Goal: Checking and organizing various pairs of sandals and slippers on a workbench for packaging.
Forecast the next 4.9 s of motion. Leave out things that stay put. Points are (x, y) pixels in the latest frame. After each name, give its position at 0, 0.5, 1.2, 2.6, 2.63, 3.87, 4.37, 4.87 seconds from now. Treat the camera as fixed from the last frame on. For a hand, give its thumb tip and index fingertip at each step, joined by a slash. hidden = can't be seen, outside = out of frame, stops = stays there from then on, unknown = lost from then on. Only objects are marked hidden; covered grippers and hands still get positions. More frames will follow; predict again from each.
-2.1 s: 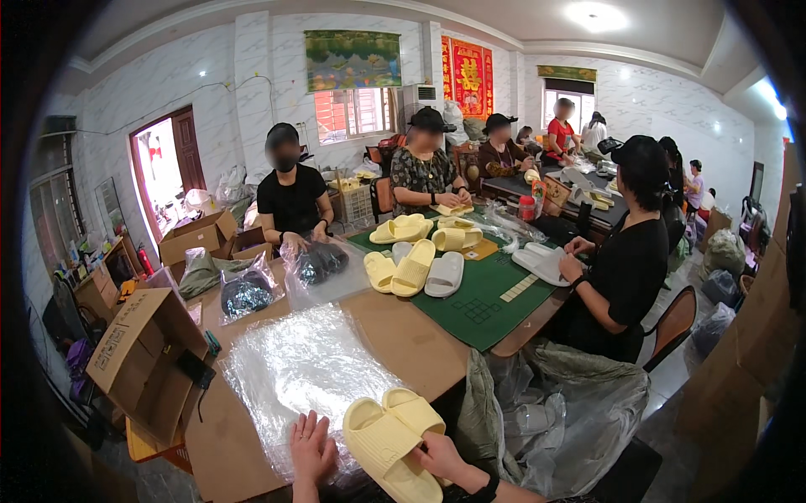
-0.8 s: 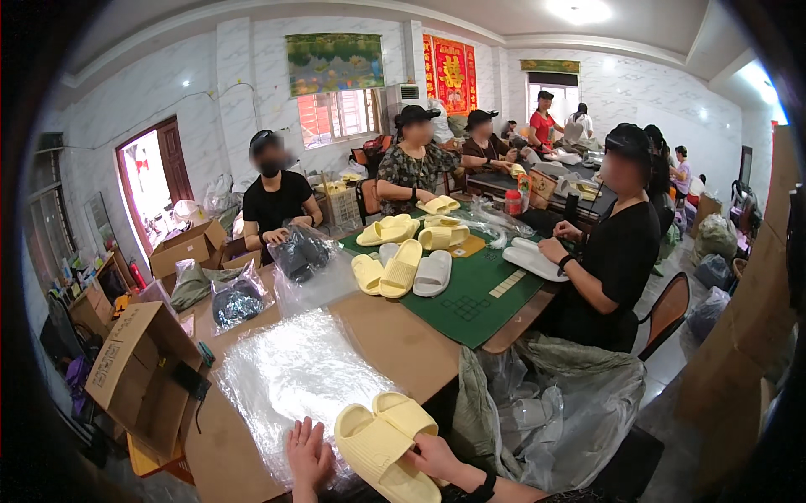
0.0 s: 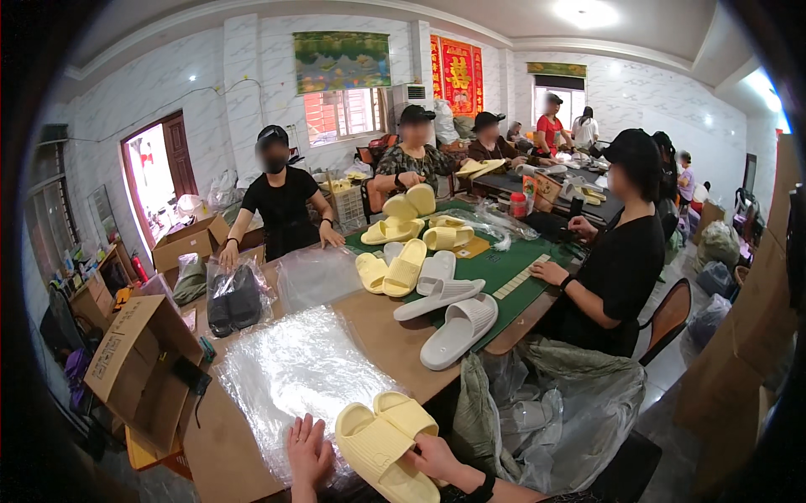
pair of yellow slippers: (387, 444) (387, 444) (388, 451) (324, 384) (324, 384) (326, 397) stops
clear plastic bag: (302, 377) (302, 377) (302, 377) (327, 403) stops
right hand: (400, 450)/(407, 444) (401, 451)/(406, 444) (403, 452)/(406, 443) (334, 395)/(342, 395) (339, 394)/(343, 389) (319, 395)/(333, 388) stops

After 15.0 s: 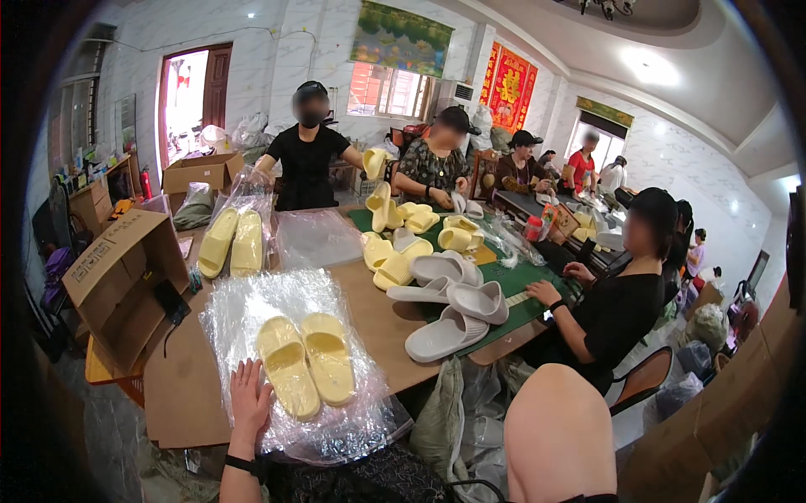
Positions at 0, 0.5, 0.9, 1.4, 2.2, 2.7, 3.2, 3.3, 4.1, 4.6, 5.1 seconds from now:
pair of yellow slippers: (307, 362) (307, 362) (303, 358) (304, 358) (302, 357) (404, 377) (484, 448) (477, 441) stops
clear plastic bag: (312, 377) (312, 377) (308, 371) (307, 366) (305, 368) (400, 396) (486, 444) (478, 437) hidden hidden (491, 426)
pair of light grey slippers: (461, 285) (461, 285) (461, 285) (461, 285) (461, 285) (461, 285) (461, 285) (461, 285) (466, 282) (400, 220) (276, 337)

